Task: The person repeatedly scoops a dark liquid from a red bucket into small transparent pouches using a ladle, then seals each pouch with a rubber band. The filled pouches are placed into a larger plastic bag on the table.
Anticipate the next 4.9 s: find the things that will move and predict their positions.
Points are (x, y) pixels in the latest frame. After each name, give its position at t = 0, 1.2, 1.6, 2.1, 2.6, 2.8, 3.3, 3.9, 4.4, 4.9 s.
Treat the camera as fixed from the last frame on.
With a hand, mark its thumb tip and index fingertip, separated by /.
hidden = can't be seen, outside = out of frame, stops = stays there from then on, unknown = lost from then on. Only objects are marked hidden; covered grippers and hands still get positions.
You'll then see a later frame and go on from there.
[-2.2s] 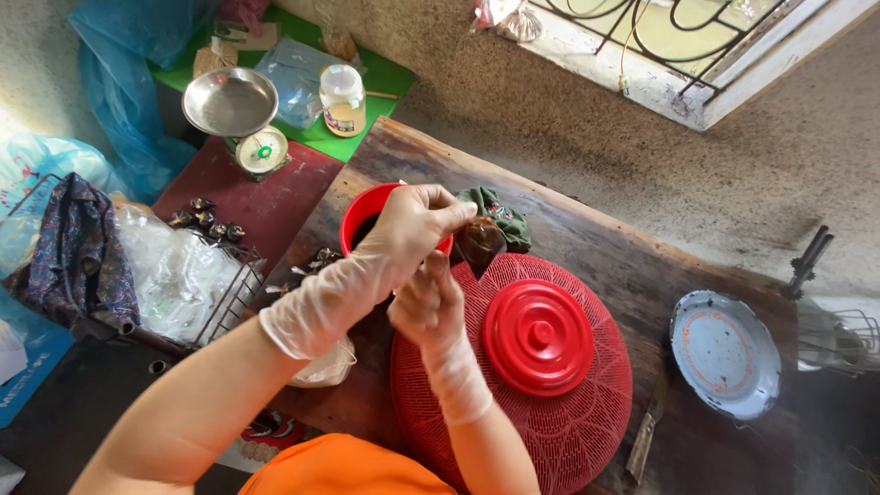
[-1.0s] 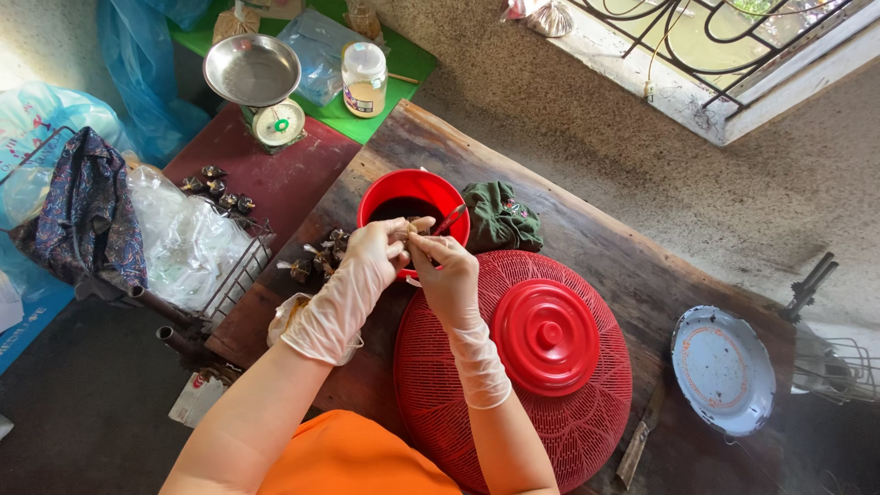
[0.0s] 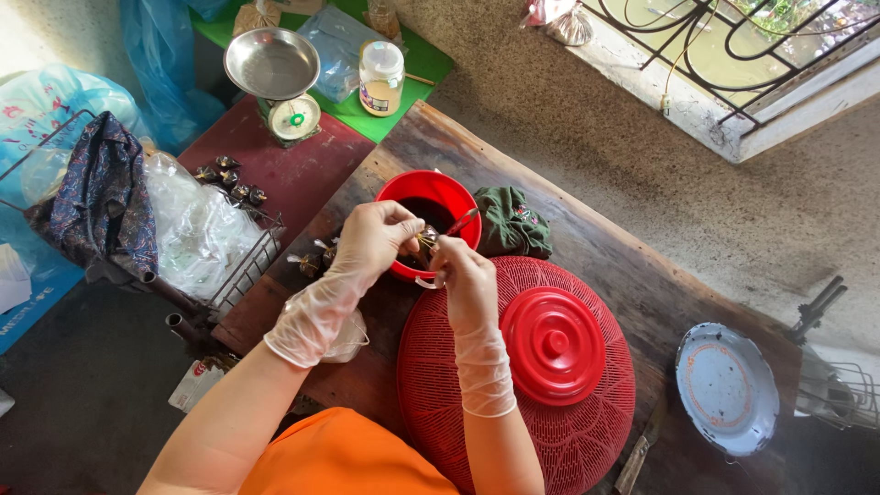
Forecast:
small pouch of dark liquid: (421, 250) (398, 259) (395, 275) (404, 257) (374, 269) (367, 269) (368, 261) (368, 248) stops
green cloth: (512, 223) (512, 223) (512, 223) (512, 223) (512, 223) (512, 223) (502, 222) (542, 190) (513, 206) (513, 206)
yellow rubber band: (426, 241) (407, 233) (395, 227) hidden hidden hidden hidden hidden hidden hidden
plastic bag of empty pouches: (341, 337) (341, 337) (341, 337) (341, 337) (341, 337) (341, 337) (341, 337) (341, 337) (341, 337) (325, 289)
left hand: (422, 219)/(419, 227) (403, 217)/(402, 192) (382, 211)/(370, 179) (398, 247)/(381, 186) (369, 266)/(360, 244) (365, 280)/(356, 263) (419, 157)/(437, 170) (529, 203)/(533, 210) (480, 163)/(492, 176) (315, 295)/(279, 255)
right hand: (444, 243)/(435, 250) (422, 236)/(413, 232) (404, 248)/(400, 245) (391, 258)/(403, 252) (492, 239)/(488, 247) (518, 231)/(519, 234) (488, 242)/(488, 227) (552, 192)/(548, 197) (558, 192)/(549, 204) (355, 287)/(351, 282)

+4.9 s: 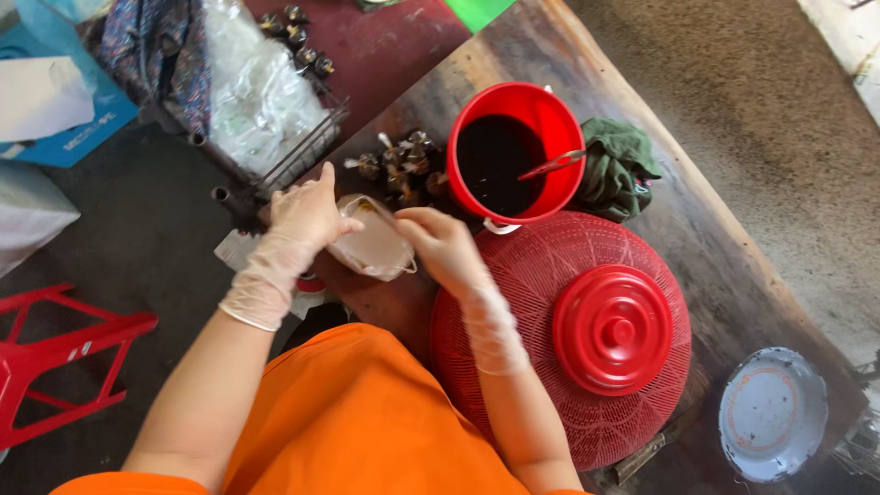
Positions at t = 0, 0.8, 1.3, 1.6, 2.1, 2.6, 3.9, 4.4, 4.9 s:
small transparent pouch: hidden hidden (376, 236) (349, 228) (331, 233) (352, 189) (463, 256) (464, 239) (453, 250)
bunch of yellow rubber bands: hidden hidden hidden hidden hidden (448, 234) (427, 265) stops
left hand: (358, 219)/(326, 161) (347, 207)/(347, 188) (383, 218)/(378, 211) (352, 222)/(347, 216) (336, 218)/(338, 218) (347, 189)/(350, 193) (479, 229)/(464, 249) (465, 216)/(446, 244) (466, 200)/(473, 194)
right hand: (404, 229)/(401, 219) (376, 247)/(379, 239) (416, 228)/(401, 222) (356, 229)/(359, 226) (348, 206)/(345, 204) (451, 233)/(449, 229) (496, 221)/(492, 240) (486, 202)/(485, 222) (475, 230)/(481, 199)

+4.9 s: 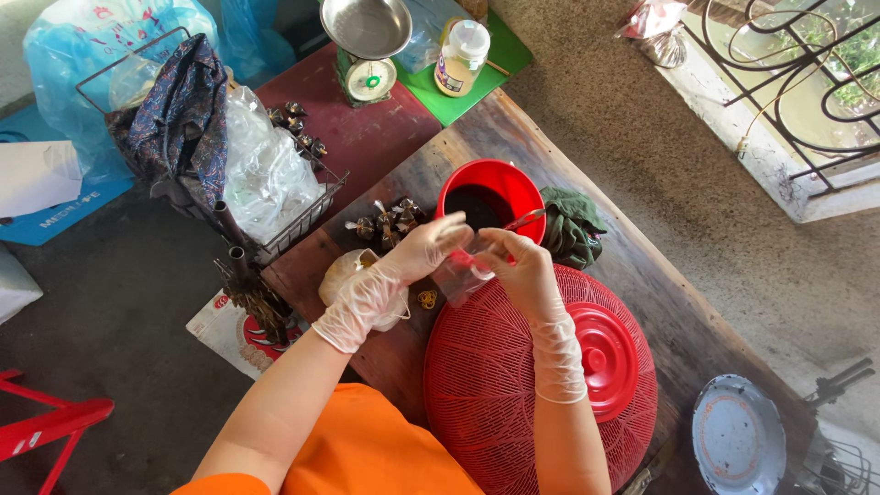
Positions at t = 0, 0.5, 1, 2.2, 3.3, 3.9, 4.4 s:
small transparent pouch: (461, 275) (489, 280) (465, 287) (479, 222) (473, 225) (468, 218) (418, 201)
metal ladle: (524, 220) (524, 220) (524, 220) (524, 220) (524, 220) (524, 220) (500, 243)
left hand: (470, 233)/(472, 232) (482, 253)/(479, 254) (491, 258)/(472, 249) (474, 228)/(476, 228) (456, 212)/(468, 206) (454, 191)/(462, 184) (419, 200)/(422, 191)
right hand: (479, 257)/(482, 233) (497, 257)/(499, 254) (498, 254)/(489, 259) (484, 230)/(495, 233) (502, 246)/(503, 232) (461, 235)/(450, 240) (523, 231)/(527, 233)

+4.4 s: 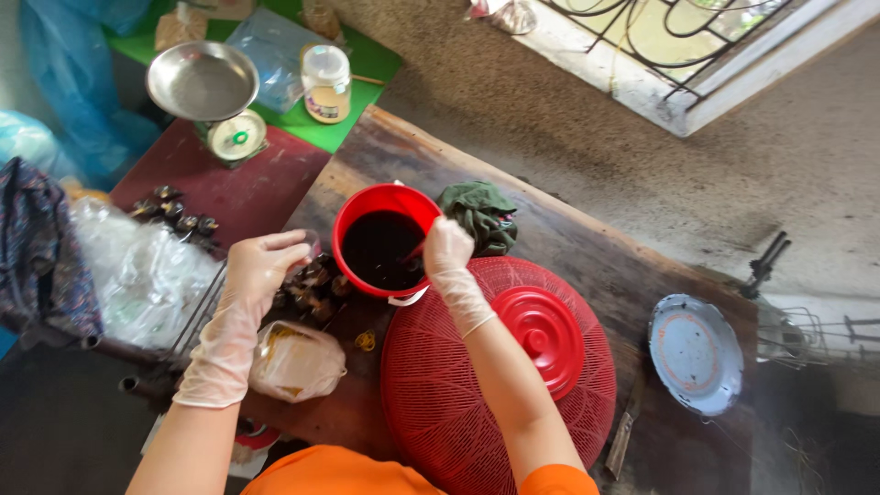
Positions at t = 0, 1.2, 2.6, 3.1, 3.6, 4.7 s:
small transparent pouch: (308, 247) (328, 248) (363, 233) (385, 232) (378, 226) (372, 234)
metal ladle: (417, 250) (408, 239) (430, 239) (429, 227) (424, 223) (438, 241)
left hand: (307, 247)/(309, 236) (331, 257)/(332, 241) (367, 243)/(368, 224) (392, 246)/(389, 230) (382, 239)/(377, 219) (375, 248)/(370, 223)
right hand: (434, 230)/(439, 230) (414, 250)/(418, 237) (495, 234)/(484, 230) (485, 255)/(484, 237) (491, 270)/(489, 250) (499, 243)/(491, 235)

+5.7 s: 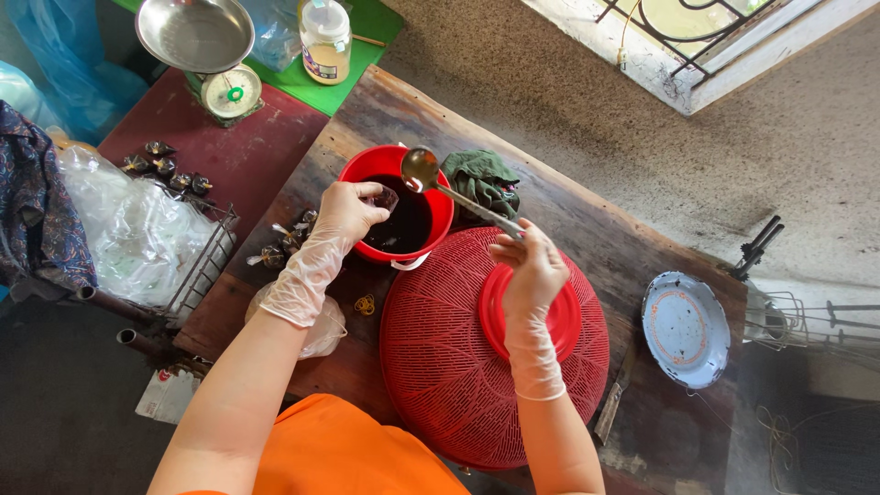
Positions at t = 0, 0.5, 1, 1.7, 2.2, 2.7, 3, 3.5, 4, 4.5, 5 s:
small transparent pouch: (384, 201) (384, 207) (398, 216) (401, 221) (397, 232) (397, 228) (394, 226) (396, 229) (395, 245) (396, 233) (359, 224)
metal ladle: (454, 195) (428, 234) (444, 218) stops
left hand: (385, 216)/(383, 191) (383, 221)/(382, 194) (396, 226)/(399, 203) (402, 236)/(390, 225) (386, 223)/(383, 207) (386, 217)/(387, 207) (381, 204)/(384, 202) (398, 223)/(393, 212) (405, 232)/(399, 215) (409, 228)/(404, 221) (369, 213)/(362, 204)
right hand: (535, 231)/(521, 220) (421, 233)/(433, 220) (411, 220)/(405, 226) (415, 216)/(408, 224) (414, 219)/(420, 216) (409, 221)/(414, 219) (408, 225)/(408, 214) (402, 231)/(411, 218) (408, 229)/(409, 220) (420, 219)/(421, 203) (374, 301)/(373, 301)

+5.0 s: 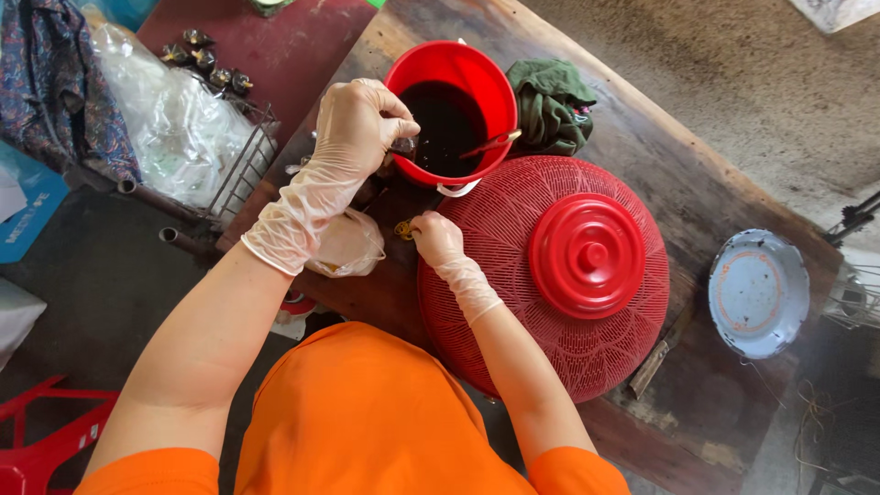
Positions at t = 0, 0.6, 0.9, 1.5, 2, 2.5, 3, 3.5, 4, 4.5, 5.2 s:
small transparent pouch: (401, 144) (394, 165) (400, 170) (438, 183) (429, 191) (476, 164) (502, 149) (492, 155) (463, 165) (455, 147) (443, 167)
yellow rubber band: hidden hidden (423, 232) (455, 145) (450, 171) (504, 158) (543, 134) (522, 141) (478, 144) (460, 153) (452, 155)
left hand: (414, 132)/(407, 119) (404, 150)/(397, 138) (413, 158)/(408, 145) (449, 174)/(451, 156) (438, 185)/(440, 171) (497, 129)/(471, 125) (524, 112)/(496, 115) (508, 128)/(485, 123) (472, 114)/(466, 126) (437, 127)/(457, 125) (446, 111)/(441, 123)
right hand: (414, 230)/(413, 229) (407, 228)/(409, 226) (427, 227)/(427, 221) (455, 156)/(468, 133) (474, 179)/(467, 182) (538, 171)/(527, 186) (588, 139)/(568, 159) (554, 144)/(538, 157) (510, 146)/(494, 134) (470, 171)/(472, 150) (447, 185)/(457, 193)

